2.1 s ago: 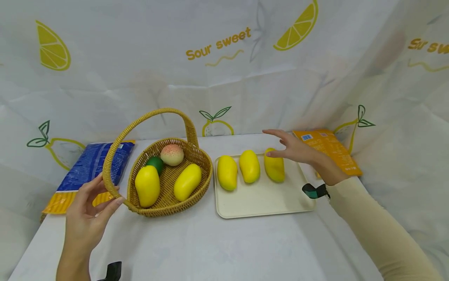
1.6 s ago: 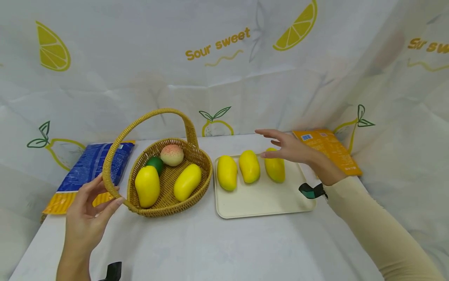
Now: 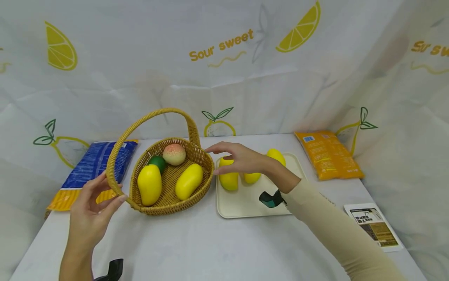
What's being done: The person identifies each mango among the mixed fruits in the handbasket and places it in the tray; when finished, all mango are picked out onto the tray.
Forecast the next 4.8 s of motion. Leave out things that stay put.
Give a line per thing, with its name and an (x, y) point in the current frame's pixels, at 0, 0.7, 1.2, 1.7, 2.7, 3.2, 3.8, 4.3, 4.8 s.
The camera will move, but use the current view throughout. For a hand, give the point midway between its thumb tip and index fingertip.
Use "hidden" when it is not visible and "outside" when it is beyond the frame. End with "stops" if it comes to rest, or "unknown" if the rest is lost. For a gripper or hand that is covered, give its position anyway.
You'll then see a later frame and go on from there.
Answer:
right hand: (215, 162) (194, 165) (191, 166) (187, 167) (187, 178) (186, 181) (185, 182) (185, 182) (181, 179)

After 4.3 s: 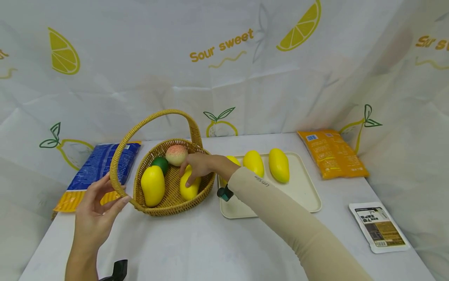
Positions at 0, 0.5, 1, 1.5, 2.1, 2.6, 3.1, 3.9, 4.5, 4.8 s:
yellow mango: (190, 183) (187, 180) (193, 172) (205, 163) (245, 153) (253, 175) (252, 190) (250, 198) stops
right hand: (187, 182) (183, 180) (188, 172) (202, 161) (246, 150) (256, 174) (255, 191) (251, 198) (250, 196) (250, 195)

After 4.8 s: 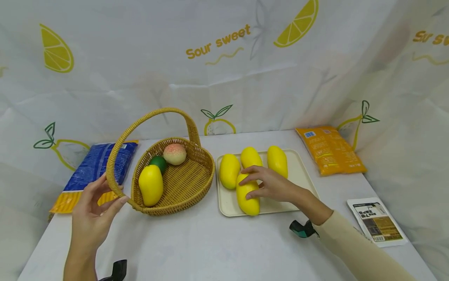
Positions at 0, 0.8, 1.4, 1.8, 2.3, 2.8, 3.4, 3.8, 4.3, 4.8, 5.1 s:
right hand: (248, 193) (249, 191) (245, 177) (227, 170) (201, 170) (180, 171) (162, 176) (153, 177) (144, 174) (145, 176) (146, 178)

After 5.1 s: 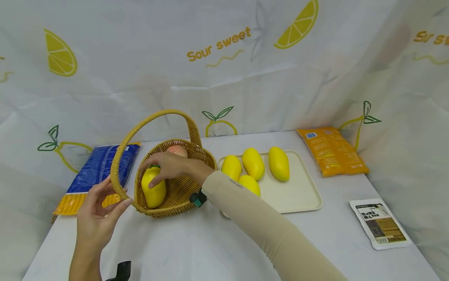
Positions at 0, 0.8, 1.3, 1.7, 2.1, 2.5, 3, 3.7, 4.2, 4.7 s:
yellow mango: (154, 187) (156, 188) (159, 185) (162, 179) (170, 172) (177, 167) (192, 161) (227, 149) (256, 152) (272, 172)
right hand: (148, 180) (154, 183) (157, 180) (159, 171) (168, 162) (176, 157) (193, 150) (231, 135) (260, 140) (275, 162)

